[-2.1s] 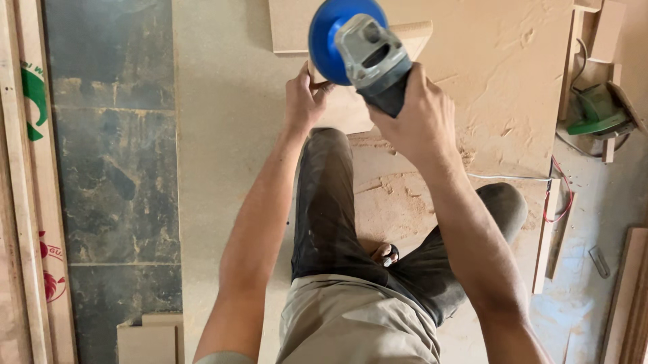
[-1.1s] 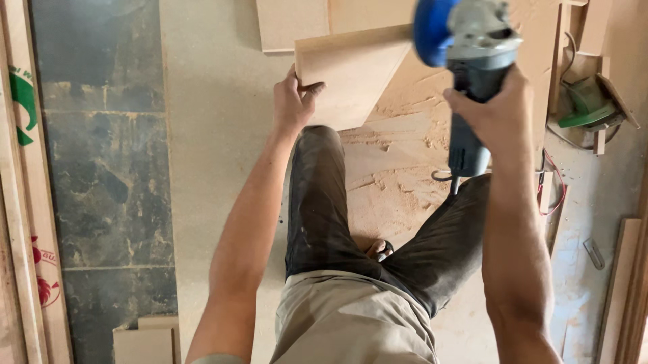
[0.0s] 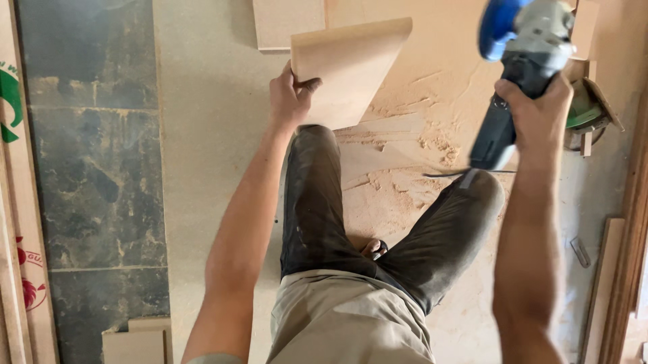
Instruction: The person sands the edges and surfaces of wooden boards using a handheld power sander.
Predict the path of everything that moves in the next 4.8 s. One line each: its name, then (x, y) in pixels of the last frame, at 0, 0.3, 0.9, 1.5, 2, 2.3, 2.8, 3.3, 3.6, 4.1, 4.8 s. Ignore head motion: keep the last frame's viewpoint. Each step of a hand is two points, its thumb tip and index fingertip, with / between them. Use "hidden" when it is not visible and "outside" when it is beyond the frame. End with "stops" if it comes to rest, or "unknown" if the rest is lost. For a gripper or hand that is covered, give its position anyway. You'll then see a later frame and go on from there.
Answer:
angle grinder with blue sanding disc: (521, 69) (476, 116) (438, 87) (337, 73) (464, 77) (423, 84) (342, 82) (458, 88) (422, 85) (367, 71) (509, 123)
pale rectangular wooden board: (344, 69) (331, 66) (328, 68) (318, 96) (329, 72) (328, 74) (317, 101) (332, 76) (333, 83) (336, 106) (337, 88)
left hand: (318, 80)/(307, 60) (307, 70)/(297, 59) (307, 72)/(295, 61) (303, 72)/(297, 65) (308, 73)/(297, 60) (306, 72)/(296, 59) (306, 71)/(296, 67) (310, 76)/(299, 64) (314, 89)/(302, 68) (313, 90)/(306, 75) (310, 75)/(299, 70)
right hand: (499, 87)/(518, 69) (497, 105)/(476, 107) (429, 84)/(432, 77) (332, 98)/(360, 63) (441, 80)/(468, 64) (400, 94)/(424, 80) (340, 107)/(366, 73) (434, 94)/(462, 76) (405, 109)/(436, 76) (369, 101)/(398, 60) (499, 126)/(507, 114)

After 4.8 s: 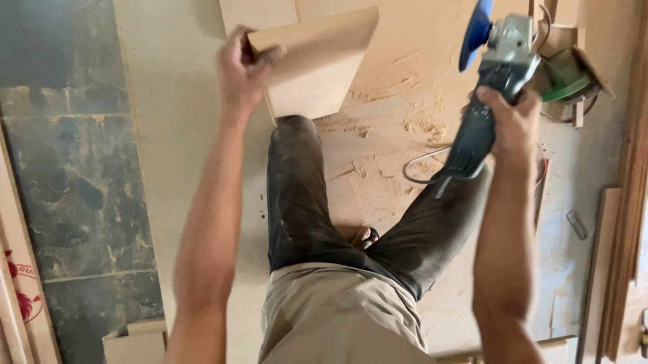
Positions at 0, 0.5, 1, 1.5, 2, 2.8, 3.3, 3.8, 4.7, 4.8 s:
angle grinder with blue sanding disc: (494, 89) (463, 132) (473, 135) (438, 119) (368, 81) (295, 72) (413, 82) (420, 68) (304, 69) (325, 69)
pale rectangular wooden board: (312, 63) (317, 71) (320, 77) (323, 81) (326, 82) (342, 74) (322, 81) (324, 78) (340, 70) (351, 67)
right hand: (484, 93)/(492, 79) (466, 130)/(454, 125) (481, 134)/(467, 125) (466, 117)/(434, 112) (355, 87)/(365, 81) (297, 96)/(319, 74) (399, 93)/(421, 77) (403, 78)/(421, 62) (307, 92)/(325, 69) (324, 91)/(344, 72)

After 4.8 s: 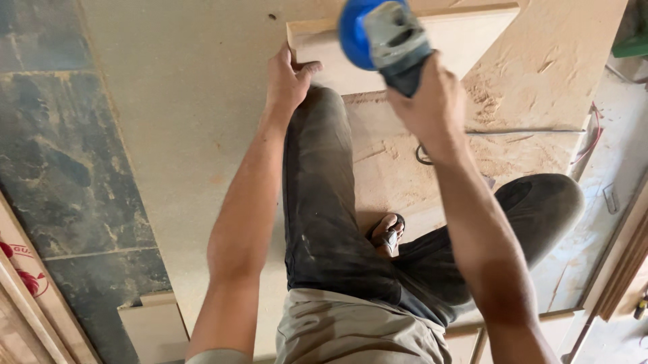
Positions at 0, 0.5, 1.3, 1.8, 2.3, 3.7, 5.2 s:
angle grinder with blue sanding disc: (400, 57) (361, 57) (525, 74) (399, 73) (574, 73) (500, 72) (444, 71)
pale rectangular wooden board: (430, 44) (410, 45) (389, 53) (421, 46) (395, 49) (399, 49) (378, 58)
left hand: (319, 64)/(306, 46) (319, 63)/(307, 49) (320, 68)/(305, 52) (318, 70)/(306, 53) (319, 70)/(304, 58) (321, 68)/(310, 54) (328, 68)/(314, 57)
right hand: (394, 87)/(425, 62) (363, 90)/(392, 62) (495, 84)/(527, 65) (399, 101)/(434, 78) (545, 83)/(575, 67) (478, 91)/(513, 68) (431, 101)/(468, 68)

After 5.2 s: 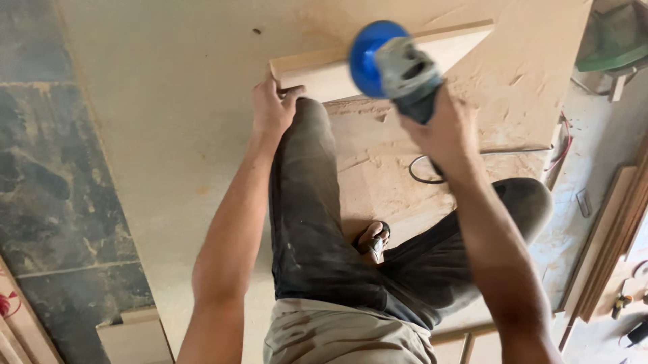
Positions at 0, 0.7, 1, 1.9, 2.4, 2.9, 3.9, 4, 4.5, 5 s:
angle grinder with blue sanding disc: (410, 86) (513, 82) (377, 89) (535, 87) (450, 85) (323, 94) (509, 71) (459, 78) (326, 93) (539, 76)
pale rectangular wooden board: (349, 75) (375, 68) (398, 58) (375, 73) (374, 70) (383, 67) (374, 68) (370, 71) (391, 65) (376, 73)
right hand: (400, 115)/(432, 83) (490, 101)/(517, 77) (373, 119)/(401, 89) (508, 101)/(538, 74) (432, 109)/(461, 79) (331, 129)/(359, 97) (488, 93)/(518, 66) (441, 102)/(471, 69) (338, 129)/(361, 94) (514, 95)/(542, 70)

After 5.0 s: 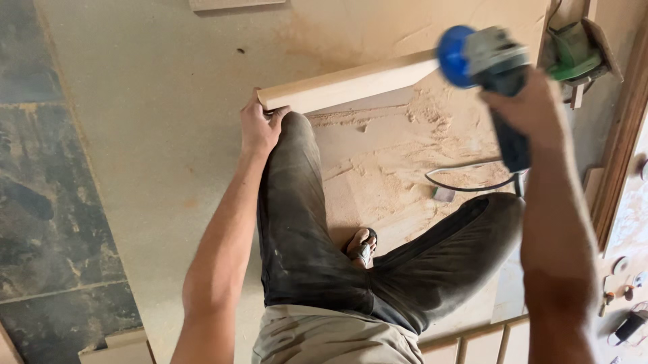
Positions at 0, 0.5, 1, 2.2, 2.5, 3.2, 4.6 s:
angle grinder with blue sanding disc: (499, 79) (476, 79) (313, 99) (438, 105) (379, 81) (323, 61) (292, 76)
pale rectangular wooden board: (354, 83) (354, 81) (367, 76) (338, 65) (331, 65) (355, 54) (346, 60)
left hand: (289, 102)/(274, 97) (288, 103)/(273, 95) (279, 111)/(271, 97) (274, 96)/(265, 92) (274, 94)/(267, 91) stops
right hand: (479, 97)/(501, 74) (460, 96)/(482, 73) (323, 131)/(341, 96) (457, 95)/(438, 100) (366, 93)/(375, 80) (325, 92)/(346, 71) (300, 105)/(318, 75)

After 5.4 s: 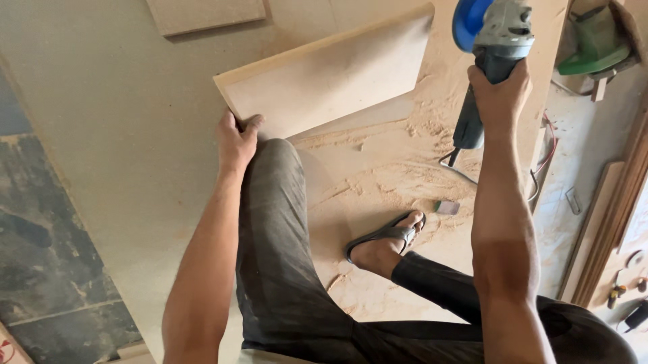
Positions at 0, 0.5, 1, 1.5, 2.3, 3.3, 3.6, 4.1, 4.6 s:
angle grinder with blue sanding disc: (493, 63) (370, 81) (481, 73) (305, 89) (334, 85) (502, 55) (457, 78) (295, 117) (342, 100)
pale rectangular wooden board: (329, 75) (307, 83) (322, 77) (338, 65) (312, 97) (325, 77) (327, 78) (337, 79) (368, 68)
left hand: (261, 118)/(246, 113) (259, 119)/(244, 110) (255, 119)/(240, 113) (255, 113)/(243, 102) (258, 113)/(245, 101) stops
right hand: (467, 74)/(494, 57) (370, 110)/(397, 85) (460, 83)/(490, 65) (313, 117)/(330, 91) (327, 111)/(348, 88) (480, 72)/(504, 50) (437, 94)/(461, 69) (300, 149)/(322, 116) (347, 136)/(374, 103)

